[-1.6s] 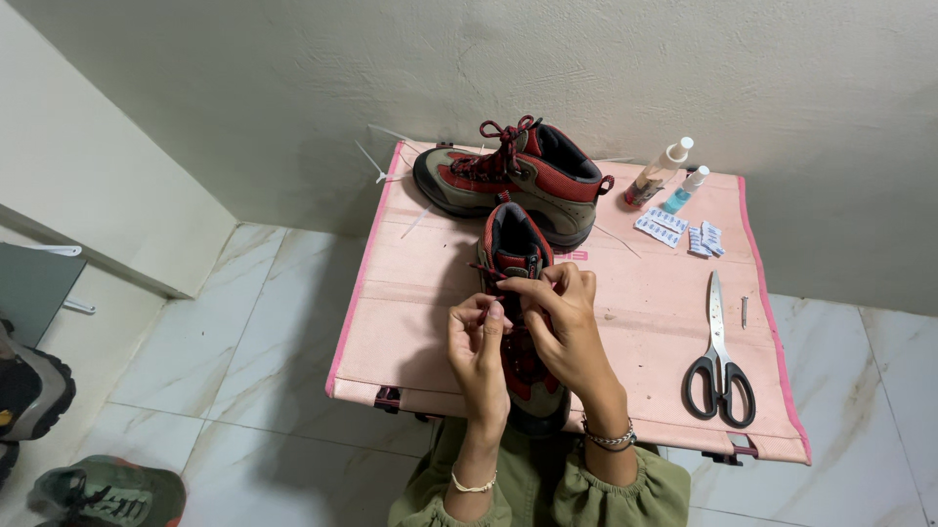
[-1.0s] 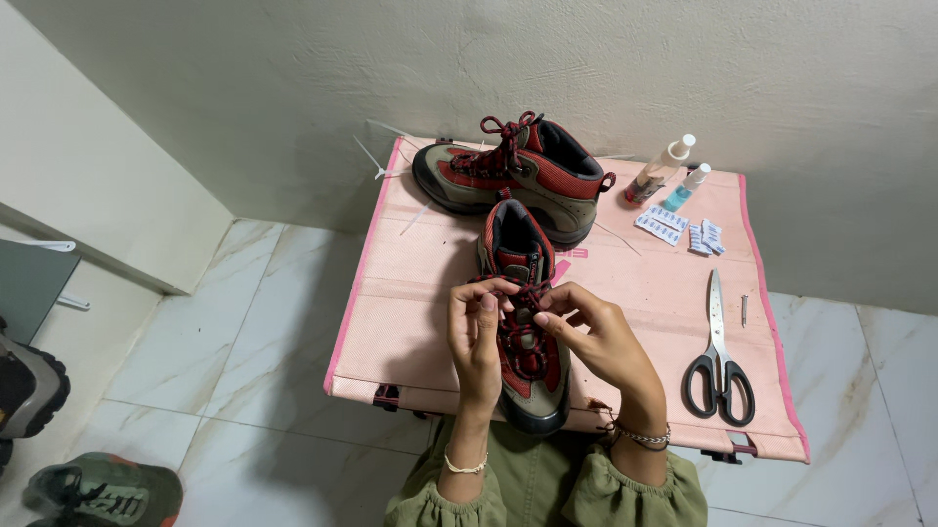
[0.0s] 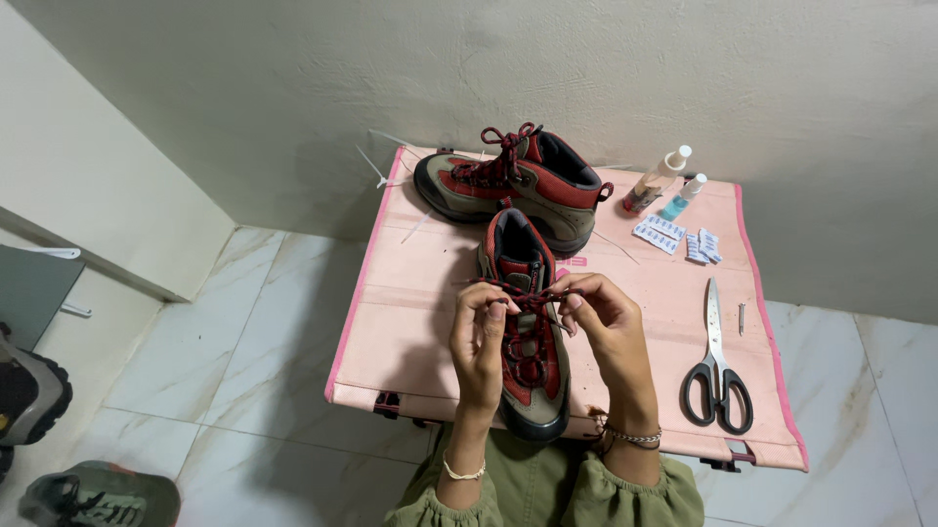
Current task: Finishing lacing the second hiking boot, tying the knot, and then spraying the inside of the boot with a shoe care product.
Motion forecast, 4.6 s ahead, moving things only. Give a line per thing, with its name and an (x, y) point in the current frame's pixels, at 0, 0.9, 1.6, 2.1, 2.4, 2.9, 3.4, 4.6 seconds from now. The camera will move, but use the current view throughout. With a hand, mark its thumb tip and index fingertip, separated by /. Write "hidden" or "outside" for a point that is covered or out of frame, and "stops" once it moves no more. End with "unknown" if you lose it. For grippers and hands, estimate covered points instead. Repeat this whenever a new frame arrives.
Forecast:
left hand: (496, 300)/(507, 305) (527, 310)/(559, 303) (536, 307)/(535, 311) (535, 306)/(531, 306) (520, 302)/(517, 300) (525, 293)/(516, 309) (525, 293)/(514, 311) (484, 290)/(485, 301)
right hand: (572, 293)/(566, 299) (560, 303)/(552, 275) (550, 294)/(545, 293) (539, 289)/(542, 285) (531, 310)/(526, 295) (527, 316)/(533, 307) (534, 314)/(554, 315) (558, 331)/(563, 336)

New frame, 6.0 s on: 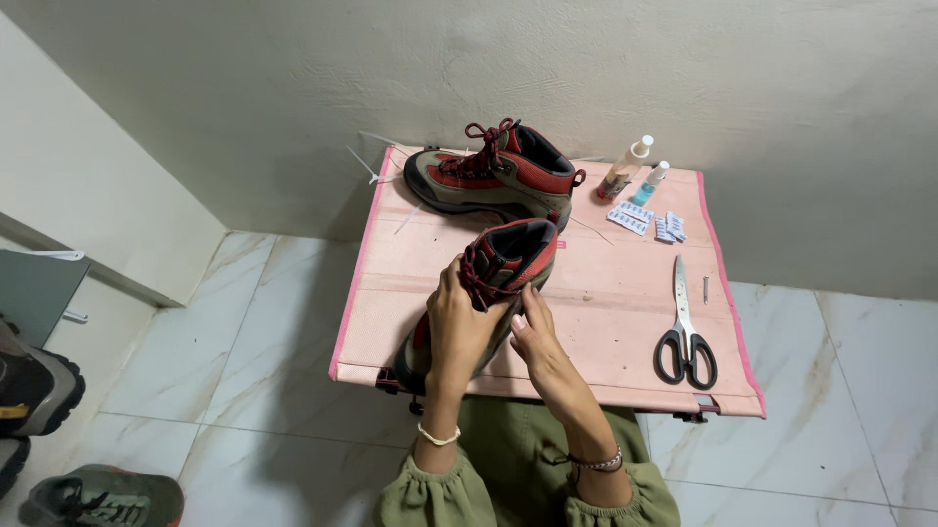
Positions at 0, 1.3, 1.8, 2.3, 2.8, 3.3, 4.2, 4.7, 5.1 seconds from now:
red and grey hiking boot: (484, 299) (512, 303) (514, 298) (512, 299) (513, 305) (516, 320) (519, 332) (520, 332) (518, 316)
tall clear spray bottle with red label: (623, 170) (623, 170) (623, 170) (615, 166) (665, 236) (636, 320) (642, 353) (648, 362) (671, 330)
left hand: (512, 300)/(464, 254) (570, 311)/(500, 251) (569, 313)/(497, 257) (567, 315)/(495, 262) (566, 323)/(497, 269) (581, 347)/(509, 292) (578, 362)/(515, 312) (573, 360)/(512, 317) (568, 337)/(502, 285)
right hand: (514, 317)/(523, 282) (624, 283)/(621, 262) (615, 176)/(658, 155) (604, 161)/(618, 152) (689, 206)/(679, 166) (617, 341)/(626, 281) (626, 356)/(632, 315) (634, 365)/(643, 326) (643, 333)/(681, 288)

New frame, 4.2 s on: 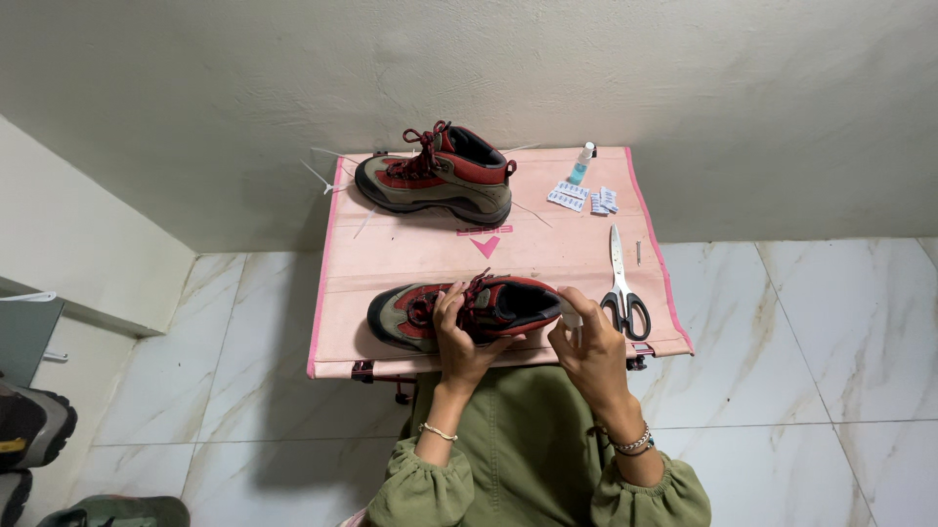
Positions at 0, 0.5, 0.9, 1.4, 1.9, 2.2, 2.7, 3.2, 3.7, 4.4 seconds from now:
red and grey hiking boot: (467, 315) (470, 314) (469, 299) (456, 283) (452, 271) (448, 257) (452, 263) (453, 269) (457, 283) (472, 295)
tall clear spray bottle with red label: (573, 321) (581, 328) (594, 299) (576, 168) (546, 144) (551, 152) stops
left hand: (522, 335)/(462, 297) (519, 334)/(460, 302) (515, 315)/(451, 275) (499, 290)/(436, 254) (499, 275)/(434, 241) (493, 243)/(428, 209) (494, 254)/(429, 218) (498, 266)/(431, 231) (501, 293)/(443, 249) (521, 308)/(469, 253)
right hand: (562, 325)/(560, 288) (572, 332)/(573, 297) (575, 303)/(599, 261) (566, 164)/(590, 138) (535, 144)/(554, 122) (535, 151)/(565, 124) (579, 162)/(594, 135) (561, 210)/(559, 200) (562, 213)/(561, 190) (545, 256)/(534, 232)

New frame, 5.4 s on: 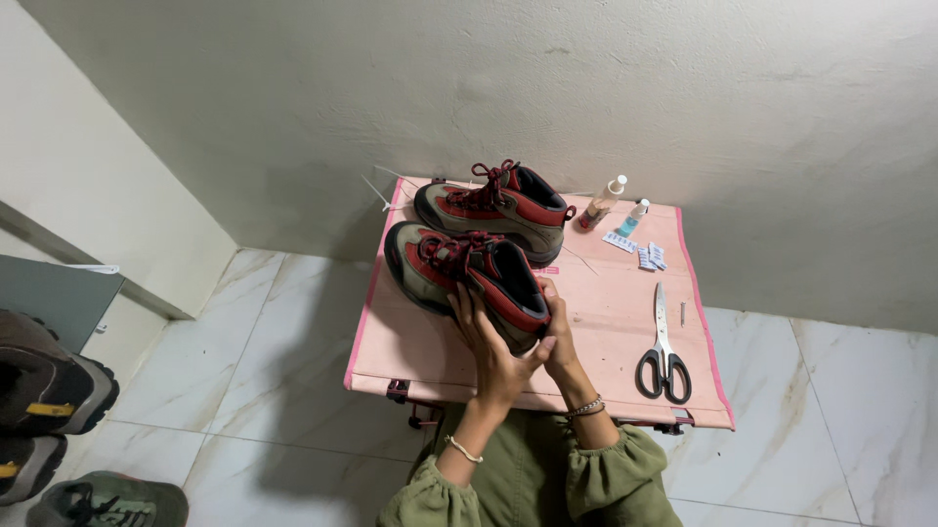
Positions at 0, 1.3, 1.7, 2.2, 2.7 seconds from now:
red and grey hiking boot: (469, 281) (463, 254) (511, 269) (505, 279) (506, 298)
red and grey hiking boot: (495, 212) (525, 244) (575, 285) (567, 297) (570, 322)
left hand: (560, 341)/(475, 289) (506, 296)/(452, 268) (535, 329)/(493, 280) (526, 333)/(477, 298) (521, 465)/(525, 435)
right hand: (547, 288)/(522, 282) (517, 280)/(564, 266) (548, 328)/(600, 332) (539, 353)/(600, 341) (562, 459)/(576, 434)

